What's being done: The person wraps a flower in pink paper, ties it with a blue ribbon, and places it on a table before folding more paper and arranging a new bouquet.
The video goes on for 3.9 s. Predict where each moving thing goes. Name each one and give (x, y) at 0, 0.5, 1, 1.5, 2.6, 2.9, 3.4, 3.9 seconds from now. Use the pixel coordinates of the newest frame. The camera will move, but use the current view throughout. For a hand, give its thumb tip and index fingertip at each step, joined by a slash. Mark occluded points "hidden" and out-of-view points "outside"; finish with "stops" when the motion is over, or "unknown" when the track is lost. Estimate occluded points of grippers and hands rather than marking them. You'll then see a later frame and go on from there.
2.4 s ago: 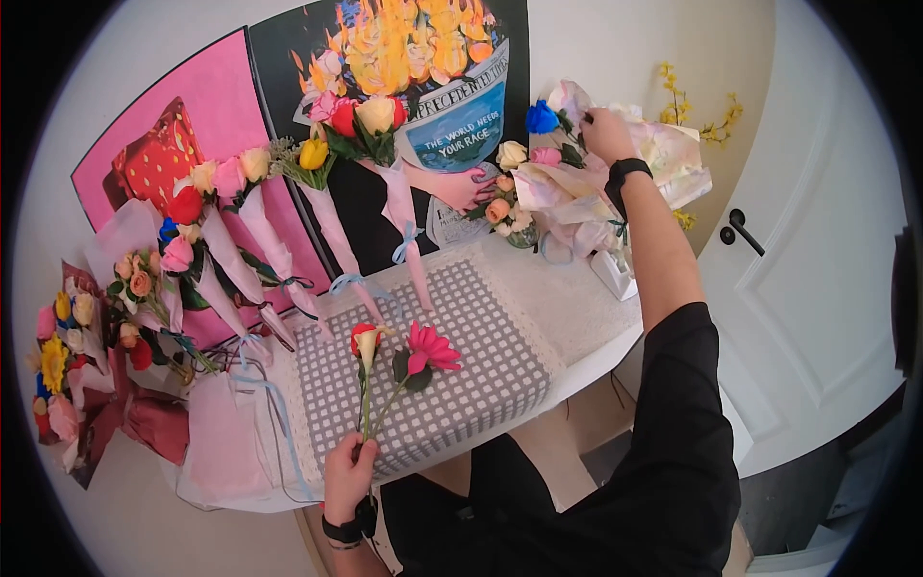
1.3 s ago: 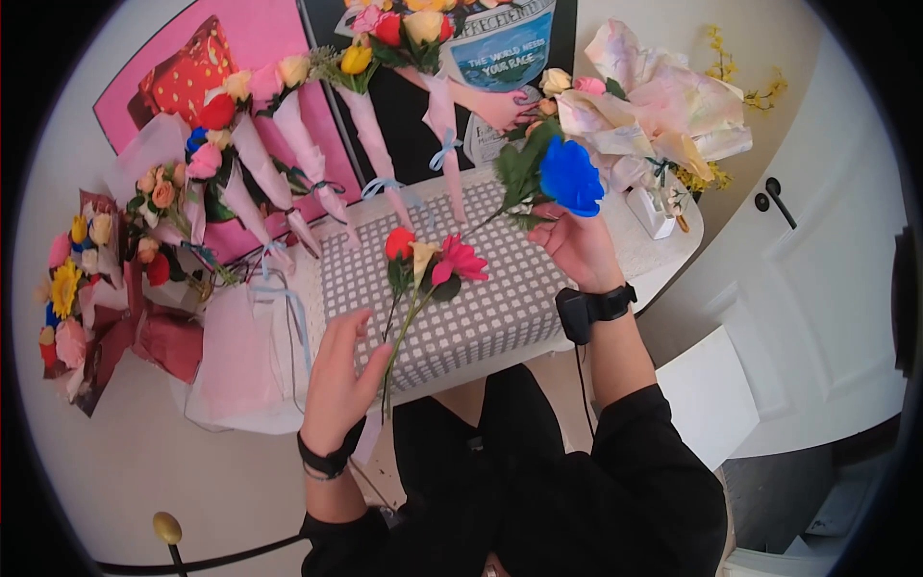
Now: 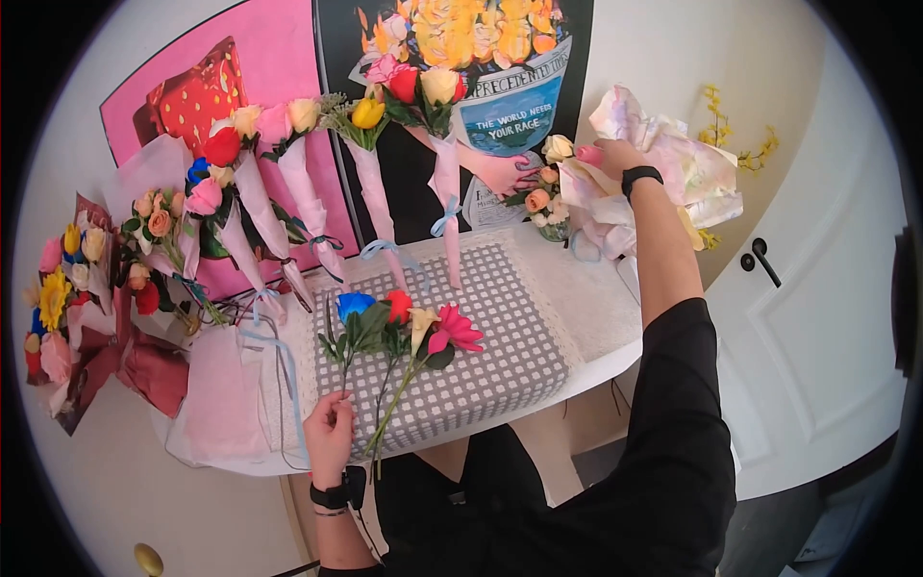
pink rose: (591, 154) (591, 130) (552, 106) (473, 245) stops
pale yellow long-stemmed rose: (557, 150) (557, 150) (557, 150) (557, 150) (594, 41) (713, 44) (593, 86) (566, 136)
light blue ribbon: hidden hidden hidden hidden hidden (651, 181) (561, 294) (482, 306)
right hand: (600, 154)/(595, 144) (595, 145)/(601, 136) (542, 128)/(548, 142) (563, 144)/(560, 140) (615, 65)/(606, 48) (696, 62)/(693, 43) (590, 103)/(580, 106) (555, 153)/(548, 157)

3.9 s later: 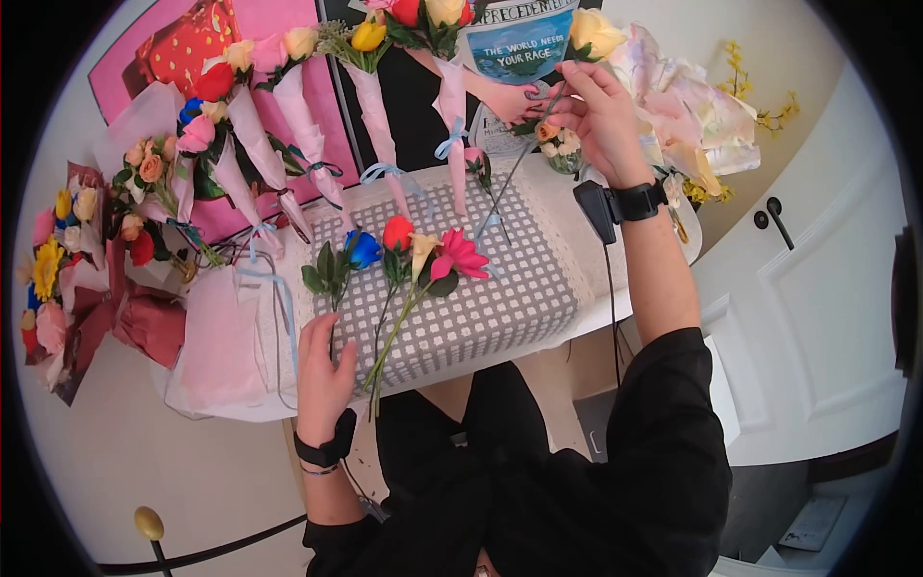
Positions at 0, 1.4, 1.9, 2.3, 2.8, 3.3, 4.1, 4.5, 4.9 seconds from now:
pale yellow long-stemmed rose: (580, 58) (619, 87) (560, 107) (519, 120) (502, 166) stops
light blue ribbon: (489, 224) (486, 322) (492, 337) (478, 343) (470, 333) (450, 290) (483, 328) (463, 283) (419, 299)
left hand: (351, 343)/(335, 310) (480, 349)/(494, 315) (480, 326)/(495, 319) (463, 329)/(478, 316) (442, 334)/(458, 316) (381, 304)/(387, 278) (375, 341)/(378, 325) (374, 309)/(376, 295) (362, 317)/(341, 276)
right hand: (569, 67)/(562, 73) (623, 108)/(597, 97) (524, 213)/(508, 181) (538, 228)/(526, 210) (532, 227)/(533, 208) (514, 302)/(505, 321) (596, 329)/(599, 337) (553, 284)/(551, 293) (553, 244)/(561, 241)

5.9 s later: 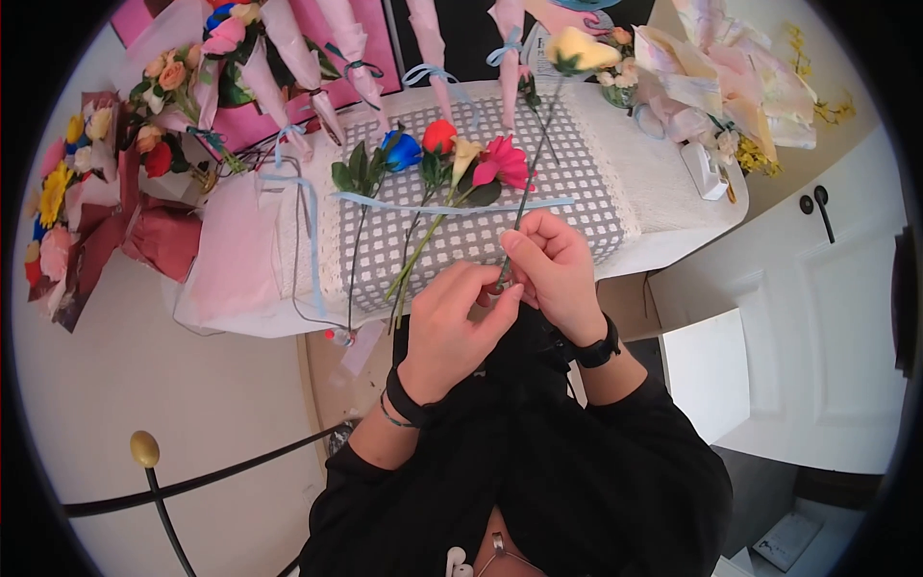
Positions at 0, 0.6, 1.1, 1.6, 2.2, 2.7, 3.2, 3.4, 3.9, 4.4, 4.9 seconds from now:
pale yellow long-stemmed rose: (565, 69) (699, 153) (712, 178) (715, 193) (690, 146) (686, 157) (684, 163) (687, 161) (693, 155) (681, 138) (677, 126)
left hand: (515, 291)/(499, 276) (502, 275)/(495, 268) (498, 268)/(499, 255) (498, 264)/(500, 255) (501, 273)/(501, 259) (497, 277)/(504, 261) (488, 273)/(503, 270) (494, 277)/(504, 271) (486, 283)/(487, 273) (485, 295)/(487, 291) (484, 302)/(484, 301)
right hand: (506, 235)/(513, 243) (524, 227)/(531, 247) (523, 233)/(529, 256) (517, 235)/(521, 255) (513, 241)/(512, 259) (530, 233)/(529, 258) (531, 244)/(527, 267) (530, 244)/(527, 267) (522, 245)/(520, 270) (515, 264)/(514, 282) (509, 268)/(512, 286)

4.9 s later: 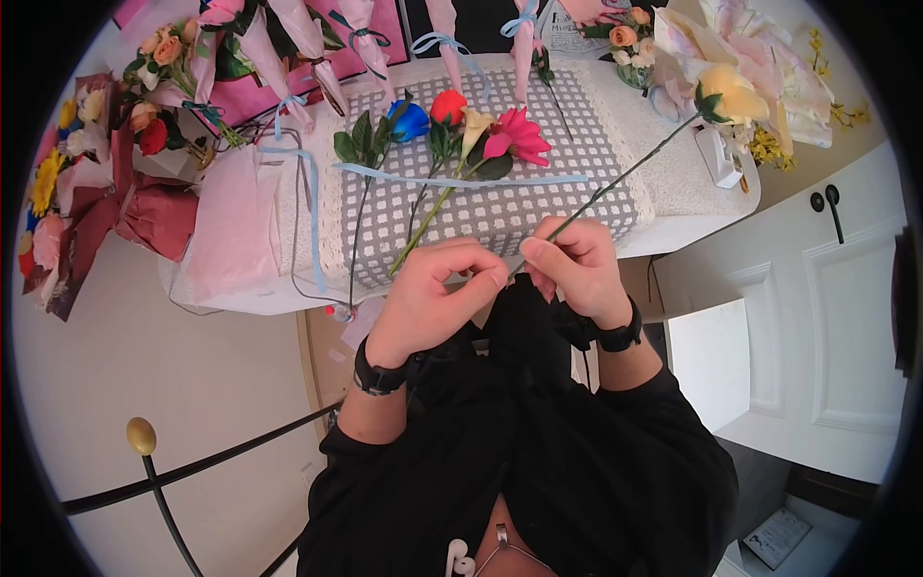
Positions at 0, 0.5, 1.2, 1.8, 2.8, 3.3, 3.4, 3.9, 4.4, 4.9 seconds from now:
pale yellow long-stemmed rose: (705, 108) (751, 159) (798, 269) (790, 231) (681, 132) (530, 202) (533, 220) (441, 188) (438, 191) (474, 135)
left hand: (498, 280)/(497, 280) (506, 280)/(502, 269) (507, 290)/(503, 285) (518, 281)/(522, 266) (515, 277)/(510, 275) (512, 286)/(507, 281) (510, 283)/(506, 278) (497, 237)/(460, 143) (421, 191)/(405, 114) (546, 212)/(551, 202)
right hand: (525, 245)/(527, 264) (525, 247)/(525, 266) (533, 264)/(533, 272) (531, 264)/(533, 270) (533, 254)/(539, 254) (536, 262)/(541, 259) (536, 263)/(541, 258) (517, 286)/(518, 287) (524, 285)/(529, 281) (557, 253)/(556, 249)

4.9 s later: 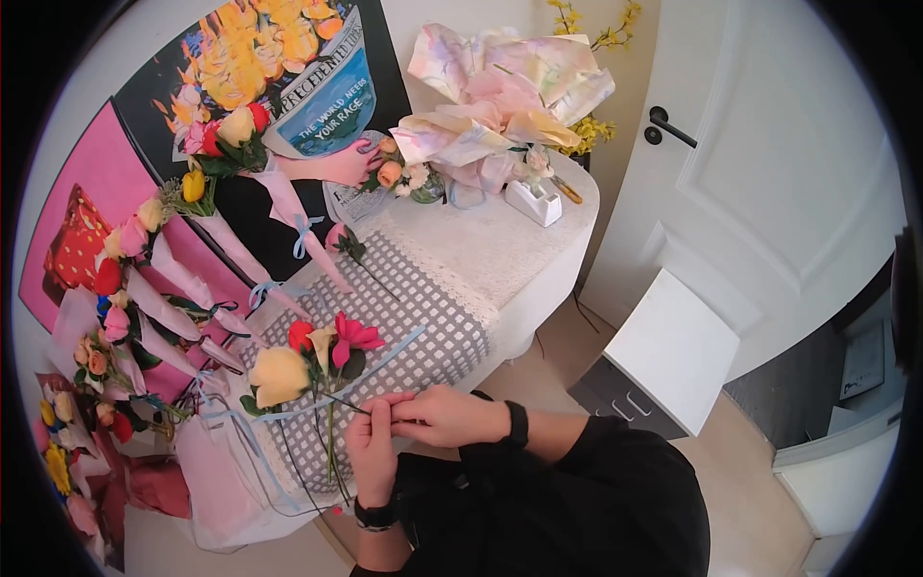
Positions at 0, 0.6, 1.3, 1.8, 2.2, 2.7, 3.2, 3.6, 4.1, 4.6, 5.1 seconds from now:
pale yellow long-stemmed rose: (297, 384) (357, 340) (362, 341) (360, 340) (333, 340) (342, 330) (334, 333) (343, 327) (407, 218) (427, 294) (427, 294)
small white flower sprig: (535, 163) (535, 163) (601, 147) (371, 82) (374, 195) (390, 332) (388, 326) (388, 325) (409, 237) (386, 252) (386, 252)
pink tissue paper: (502, 101) (502, 101) (502, 101) (502, 101) (502, 101) (502, 101) (503, 76) (514, 54) (492, 281) (418, 353) (358, 361)
left hand: (373, 404)/(381, 387) (377, 392)/(398, 394) (379, 394)/(400, 397) (379, 396)/(401, 395) (369, 387)/(388, 364) (364, 384)/(387, 380) (360, 384)/(379, 378) (369, 380)/(385, 372) (387, 282)/(383, 266) (384, 406)/(383, 384) (321, 401)/(313, 396)
right hand: (399, 426)/(400, 420) (516, 73)/(518, 65) (642, 48)/(637, 55) (517, 196)/(511, 191) (453, 401)/(451, 393) (502, 153)/(500, 144) (504, 79)/(510, 73) (553, 47)/(550, 56) (534, 284)/(527, 287) (444, 348)/(433, 334) (456, 345)/(453, 341)

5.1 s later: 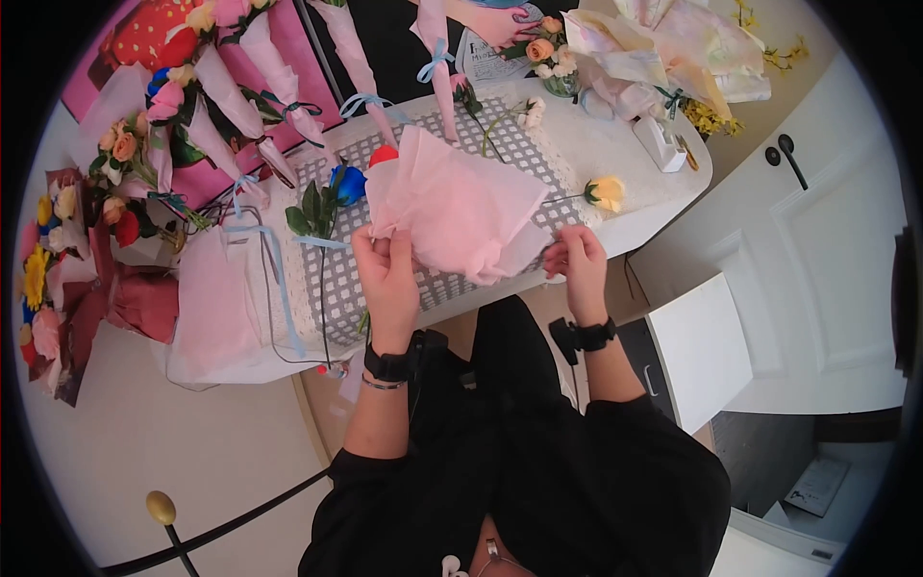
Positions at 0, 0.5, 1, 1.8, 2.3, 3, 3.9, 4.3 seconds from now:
pale yellow long-stemmed rose: (594, 193) (602, 175) (588, 147) stops
pink tissue paper: (453, 206) (442, 250) (430, 251) (455, 248) (445, 264) (442, 266) (442, 266) (437, 276)
left hand: (402, 231)/(392, 224) (384, 237)/(373, 231) (377, 239)/(366, 226) (417, 335)/(346, 244) (347, 304)/(347, 275) (418, 298)/(427, 282) (413, 280)/(415, 241) (417, 288)/(423, 249)
right hand: (558, 233)/(554, 229) (575, 190)/(572, 182) (565, 200)/(564, 185) (498, 257)/(494, 248) (503, 261)/(492, 252) (507, 257)/(496, 249) (496, 262)/(492, 262) (490, 264)/(485, 265)

